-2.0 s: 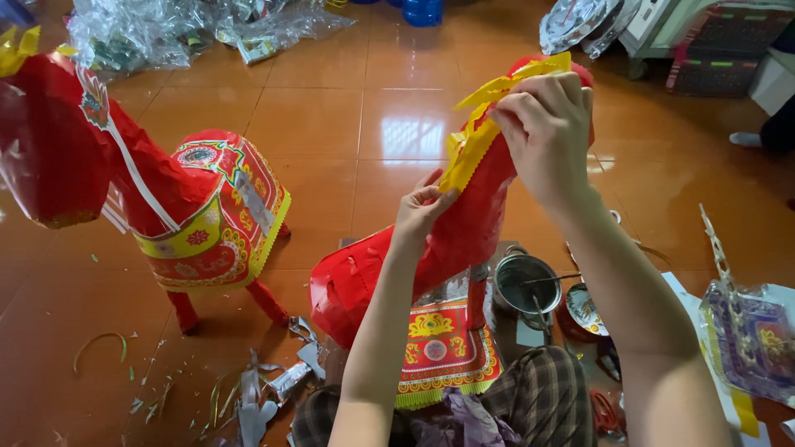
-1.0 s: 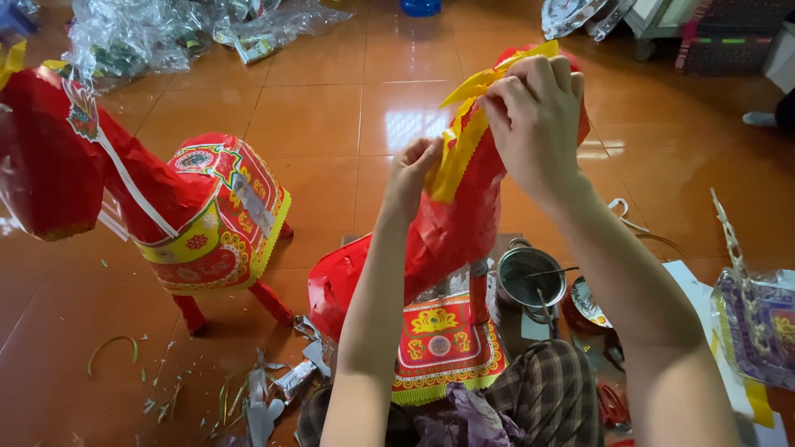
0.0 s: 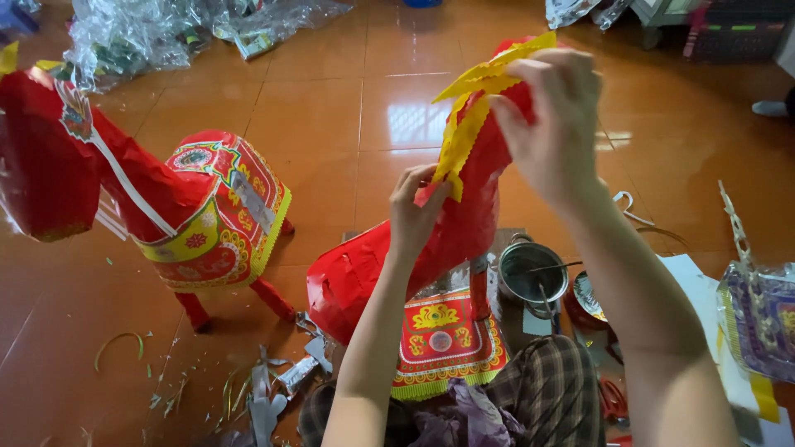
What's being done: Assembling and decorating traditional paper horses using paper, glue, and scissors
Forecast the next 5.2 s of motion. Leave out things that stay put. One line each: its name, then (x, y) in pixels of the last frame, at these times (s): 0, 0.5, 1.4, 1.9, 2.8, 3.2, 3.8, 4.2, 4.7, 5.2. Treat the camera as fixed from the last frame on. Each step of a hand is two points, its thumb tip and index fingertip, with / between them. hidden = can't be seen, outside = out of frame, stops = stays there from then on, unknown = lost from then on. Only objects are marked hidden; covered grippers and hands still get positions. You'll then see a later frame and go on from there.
yellow serrated paper mane strip: (461, 144) (456, 142) (450, 148) (444, 148) (440, 143) (438, 150) (432, 153) (431, 146) (435, 154) (453, 143)
thin glue brush with white tip: (547, 304) (544, 291) (546, 265) (541, 184) (520, 161) (523, 168) (567, 211) (546, 292) stops
left hand: (445, 187)/(439, 166) (441, 186)/(427, 157) (427, 165)/(433, 150) (438, 105)/(462, 78) (443, 107)/(444, 88) (455, 103)/(446, 102) (455, 102)/(443, 95) (454, 100)/(448, 96) (453, 102)/(451, 93) (457, 157)/(431, 112)
right hand: (495, 95)/(512, 72) (541, 309)/(547, 296) (545, 294)/(539, 292) (555, 231)/(554, 214) (533, 209)/(537, 191) (540, 211)/(543, 195) (579, 249)/(578, 240) (548, 237)/(550, 219) (464, 100)/(470, 85) (480, 89)/(494, 92)

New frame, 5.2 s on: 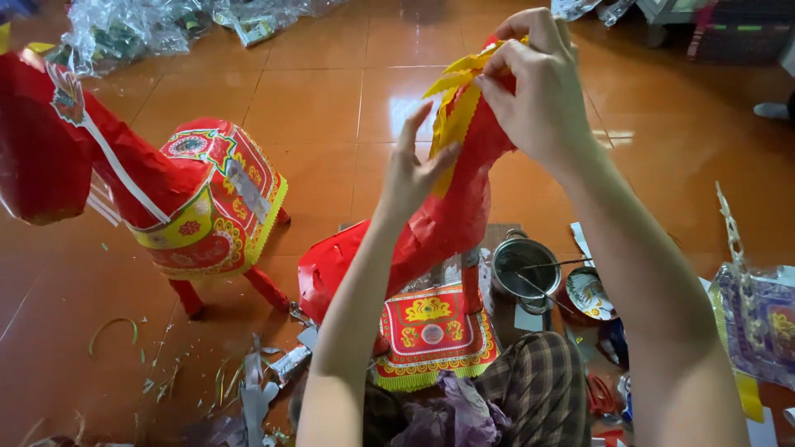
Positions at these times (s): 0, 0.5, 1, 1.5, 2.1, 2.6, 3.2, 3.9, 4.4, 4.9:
yellow serrated paper mane strip: (452, 134) (454, 128) (453, 132) (451, 136) (454, 133) (460, 131) (467, 118) (471, 130) (445, 130) (428, 134)
left hand: (456, 149)/(431, 103) (460, 160)/(443, 119) (444, 181)/(433, 136) (446, 187)/(434, 145) (441, 193)/(433, 163) (438, 187)/(424, 145) (444, 168)/(422, 129) (431, 183)/(427, 151) (422, 187)/(401, 146) (420, 184)/(399, 151)
right hand: (481, 79)/(494, 82) (490, 81)/(504, 89) (496, 61)/(524, 0) (488, 71)/(506, 40) (491, 69)/(513, 14) (493, 70)/outside (491, 68)/outside (473, 76)/outside (515, 55)/outside (558, 172)/(563, 155)

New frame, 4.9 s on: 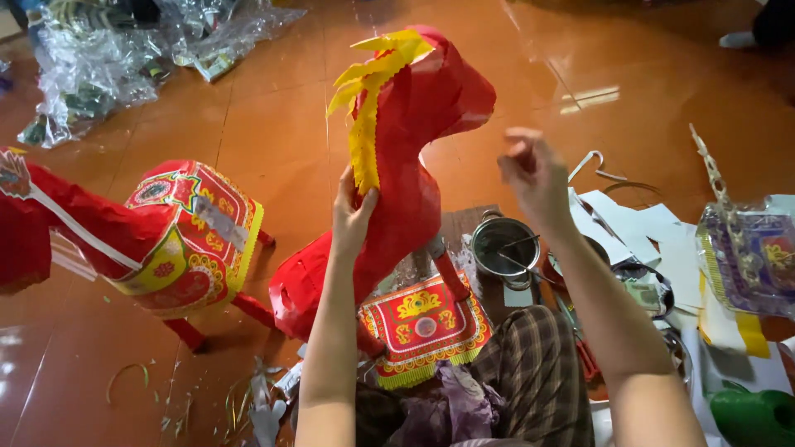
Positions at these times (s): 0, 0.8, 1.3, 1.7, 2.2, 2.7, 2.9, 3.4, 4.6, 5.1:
yellow serrated paper mane strip: (364, 143) (341, 154) (346, 152) (354, 146) (351, 147) (345, 165) stops
thin glue brush with white tip: (524, 268) (513, 275) (485, 264) (455, 187) (447, 189) (451, 263) (413, 287) (365, 327) (536, 260) (536, 260)
left hand: (377, 190)/(353, 160) (361, 196)/(338, 166) (359, 196)/(341, 168) (368, 195)/(350, 166) (366, 195)/(344, 163) (258, 340)/(251, 336) (357, 337)/(353, 339) (380, 331)/(371, 329) (364, 324)/(349, 319) (346, 312)/(338, 308)
right hand: (505, 156)/(507, 138) (519, 288)/(512, 281) (497, 286)/(487, 282) (473, 244)/(469, 236) (460, 236)/(456, 219) (472, 292)/(460, 284) (429, 305)/(424, 299) (387, 331)/(382, 328) (446, 282)/(449, 248) (453, 288)/(459, 270)

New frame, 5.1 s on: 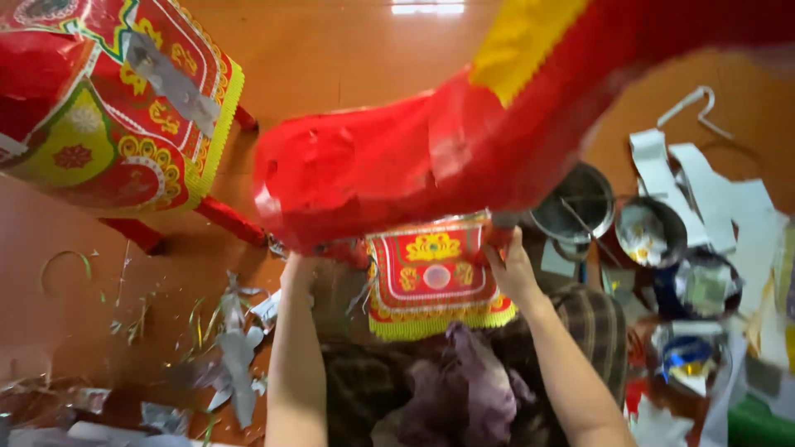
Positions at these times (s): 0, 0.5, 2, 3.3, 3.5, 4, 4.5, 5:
plain red paper horse: (453, 149) (484, 145) (416, 149) stops
thin glue brush with white tip: (586, 228) hidden (600, 213) (545, 284) stops
left hand: (345, 245)/(335, 237) (314, 168)/(315, 169) (383, 279)/(375, 272) (335, 281)/(330, 271) (331, 281)/(333, 275) (335, 274)/(332, 271) (271, 267)/(276, 267) (275, 275)/(256, 271)
right hand: (483, 248)/(495, 228) (492, 246)/(498, 226) (591, 254)/(585, 246) (492, 309)/(488, 306) (492, 308)/(491, 306) (551, 336)/(545, 320) (584, 269)/(590, 253) (562, 281)/(557, 279)

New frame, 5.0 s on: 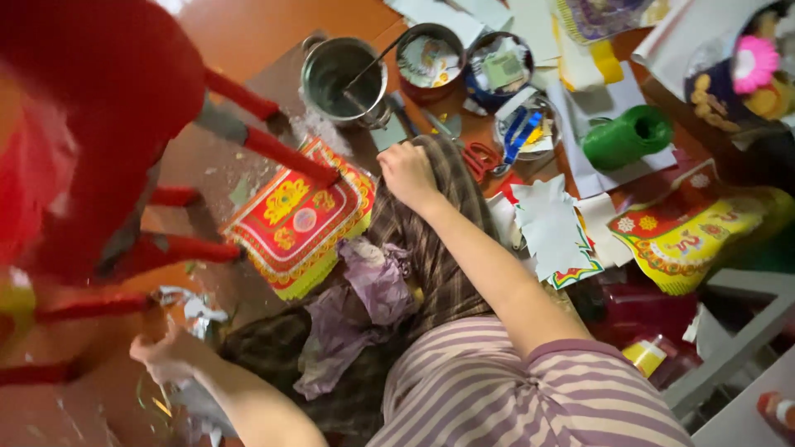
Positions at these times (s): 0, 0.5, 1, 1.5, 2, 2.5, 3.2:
left hand: (159, 329)/(136, 338) outside outside outside outside outside outside
right hand: (381, 161)/(379, 161) (392, 166)/(390, 161) (378, 161)/(377, 158) (378, 155)/(378, 151) (373, 155)/(373, 150) (370, 153)/(372, 147) (371, 148)/(374, 144)

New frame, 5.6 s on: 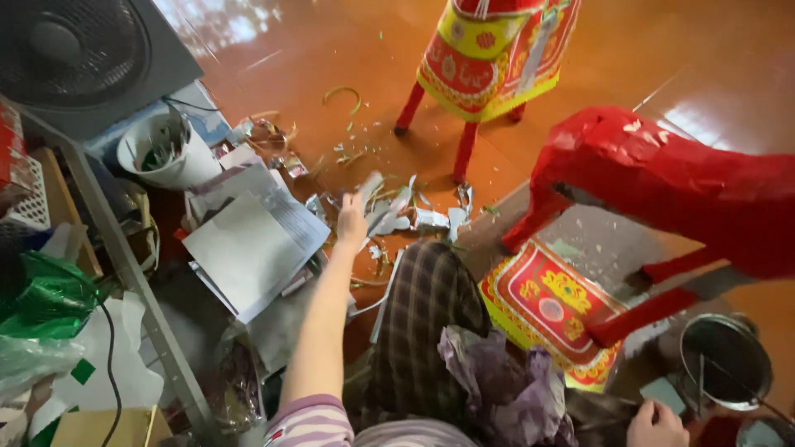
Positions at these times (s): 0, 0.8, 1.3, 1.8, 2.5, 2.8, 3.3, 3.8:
silver paper cutout: (368, 189) (530, 333) (578, 324) (566, 334) (572, 330) (570, 338) stops
left hand: (363, 216)/(359, 196) (505, 322)/(531, 322) (556, 301)/(562, 297) (550, 345)/(567, 323) (553, 357)/(570, 321) (555, 335)/(564, 306) (488, 351)/(493, 342) (503, 327)/(498, 291)
right hand: (644, 398)/(654, 395) (513, 355)/(518, 355) (553, 336)/(549, 342) (539, 349)/(532, 348) (522, 370)/(531, 356) (508, 379)/(507, 387) (538, 373)/(551, 365) (539, 373)/(542, 373)

